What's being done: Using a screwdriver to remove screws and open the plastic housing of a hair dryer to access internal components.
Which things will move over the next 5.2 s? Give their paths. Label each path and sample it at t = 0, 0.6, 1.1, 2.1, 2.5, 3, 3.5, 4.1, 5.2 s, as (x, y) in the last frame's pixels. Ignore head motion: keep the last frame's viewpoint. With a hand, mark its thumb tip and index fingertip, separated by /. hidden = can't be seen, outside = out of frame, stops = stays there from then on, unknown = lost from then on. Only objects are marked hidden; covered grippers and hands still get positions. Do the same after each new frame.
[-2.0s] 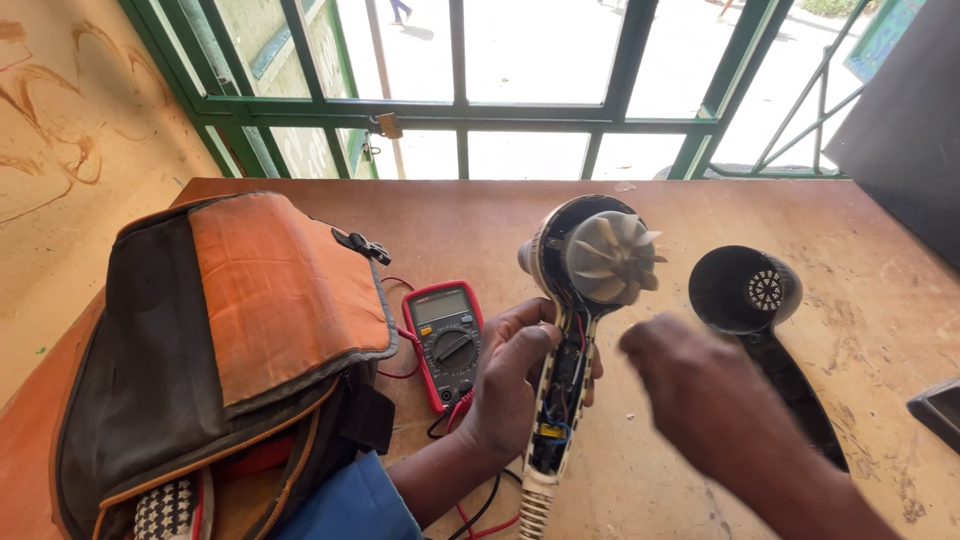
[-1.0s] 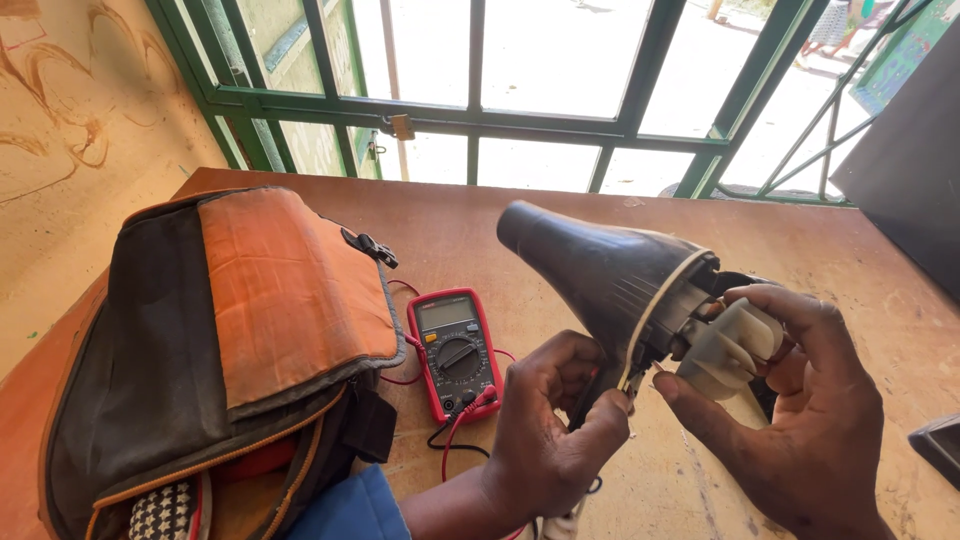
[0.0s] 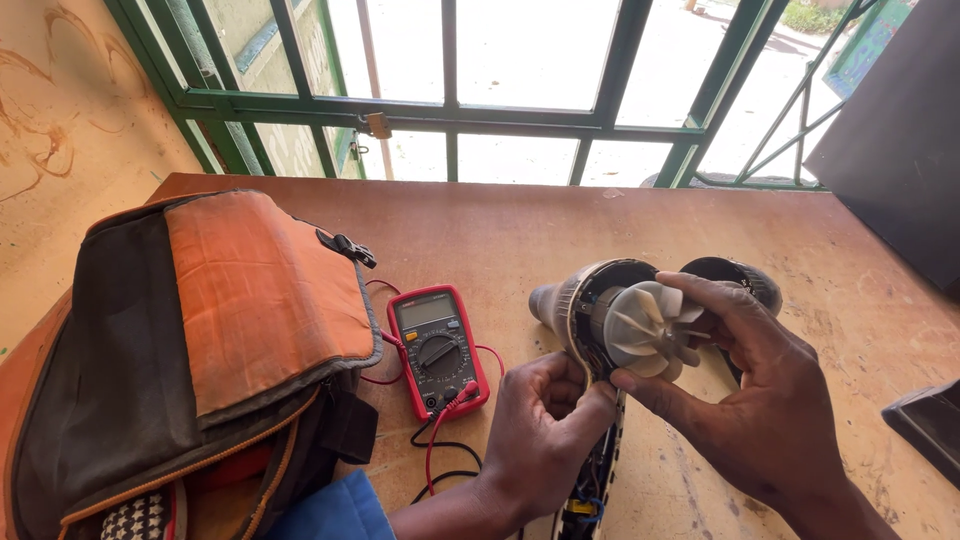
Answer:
black hair dryer with exposed fan: (607, 337) (614, 346) (599, 362) (558, 384) (558, 384) (558, 384) (558, 384) (596, 371) (590, 359)
orange and black tool bag: (198, 363) (198, 363) (198, 363) (247, 369) (187, 349) (186, 371) (222, 386) (197, 370) (197, 370)
long screwdriver with red and white striped handle: (138, 517) (138, 517) (138, 517) (138, 517) (138, 517) (90, 461) (412, 438) (873, 420) (853, 425)
left hand: (619, 385)/(584, 414) (622, 377)/(592, 412) (602, 444)/(561, 440) (210, 287)/(190, 210) outside outside (136, 260)/outside (630, 400)/(625, 315) (621, 391)/(622, 302)
right hand: (619, 383)/(664, 284) (642, 380)/(662, 292) (624, 400)/(640, 325) (569, 368)/(572, 366) (334, 401)/(348, 384) outside/(166, 456) (510, 410)/(451, 396) outside outside/(955, 442)

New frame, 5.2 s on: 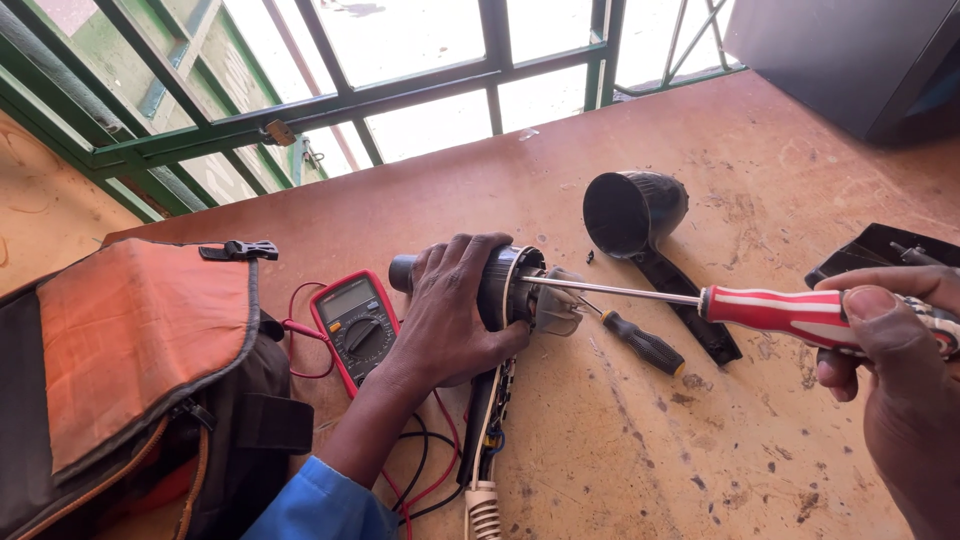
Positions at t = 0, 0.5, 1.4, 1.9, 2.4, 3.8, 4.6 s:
long screwdriver with red and white striped handle: (735, 305) (733, 307) (743, 311) (741, 300) (744, 297) (755, 289) (778, 280)
right hand: (864, 290)/(828, 296) (852, 291)/(818, 299) (831, 355)/(863, 298) (875, 310)/(845, 296) (849, 298)/(845, 290) (878, 286)/(867, 265) (880, 262)/(852, 293)

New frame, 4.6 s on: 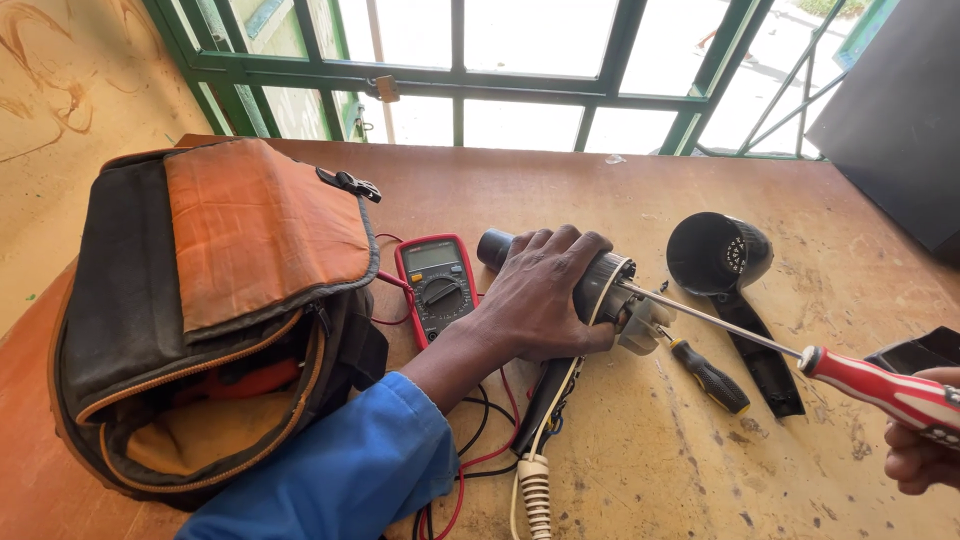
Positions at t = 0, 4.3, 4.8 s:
long screwdriver with red and white striped handle: (818, 361) (830, 323) hidden
left hand: (616, 335)/(607, 259) (616, 303)/(632, 277) (615, 306)/(629, 286)
right hand: (925, 369)/(889, 391) (922, 354)/(917, 310) unknown

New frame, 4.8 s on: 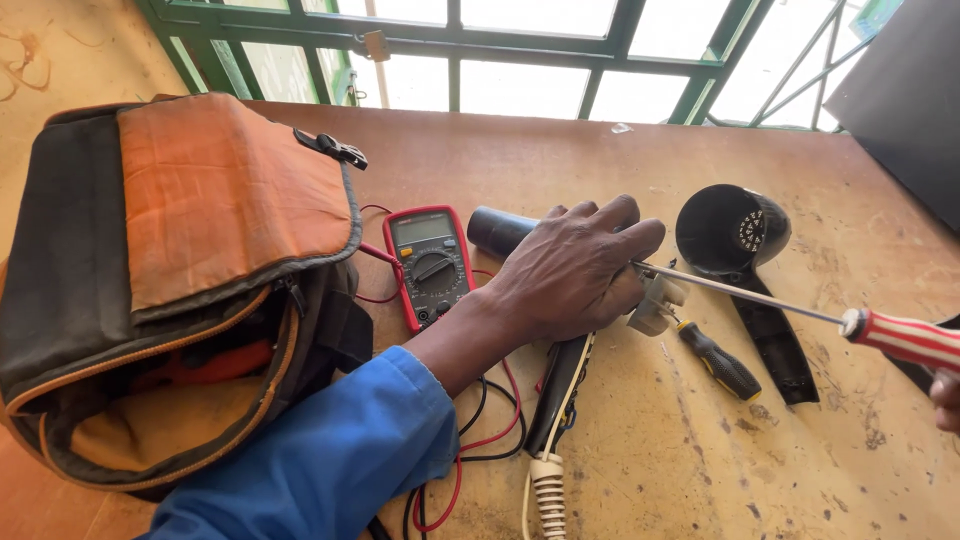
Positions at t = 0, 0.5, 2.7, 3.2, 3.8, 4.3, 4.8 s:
black hair dryer with exposed fan: (578, 285) (579, 285) (592, 302) (598, 302) (569, 282) stops
long screwdriver with red and white striped handle: hidden hidden hidden (868, 323) (941, 309) (959, 311) outside
left hand: (627, 281)/(642, 260) (631, 273)/(637, 257) (648, 302)/(660, 273) (657, 291)/(659, 284) (651, 287)/(667, 265) (721, 294)/(733, 309) outside

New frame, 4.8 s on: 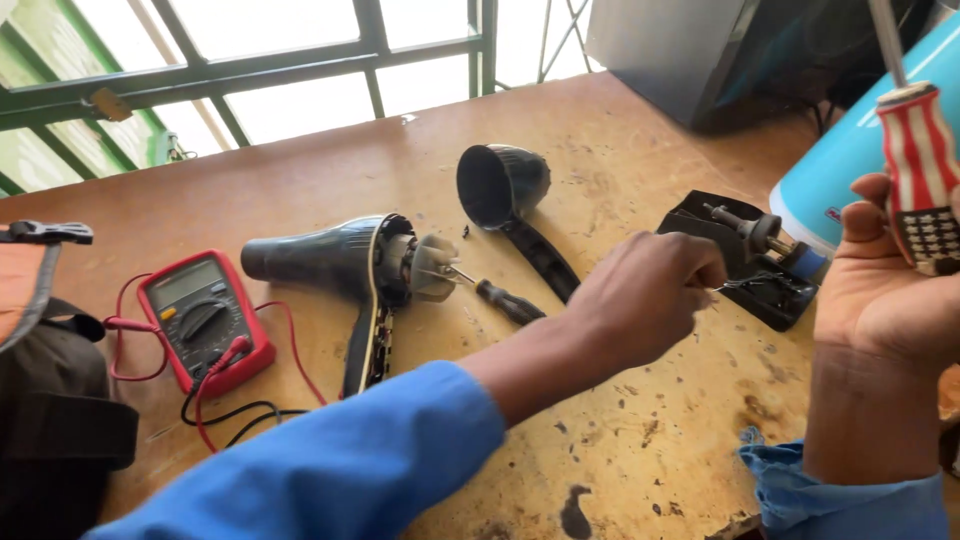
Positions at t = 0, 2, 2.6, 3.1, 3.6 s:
black hair dryer with exposed fan: (357, 278) (327, 273) (334, 273) (326, 275) (326, 271)
long screwdriver with red and white striped handle: (912, 127) hidden (621, 60) (621, 60) (640, 57)
left hand: (687, 286)/(698, 309) (301, 246)/(301, 206) (290, 263)/(310, 201) stops

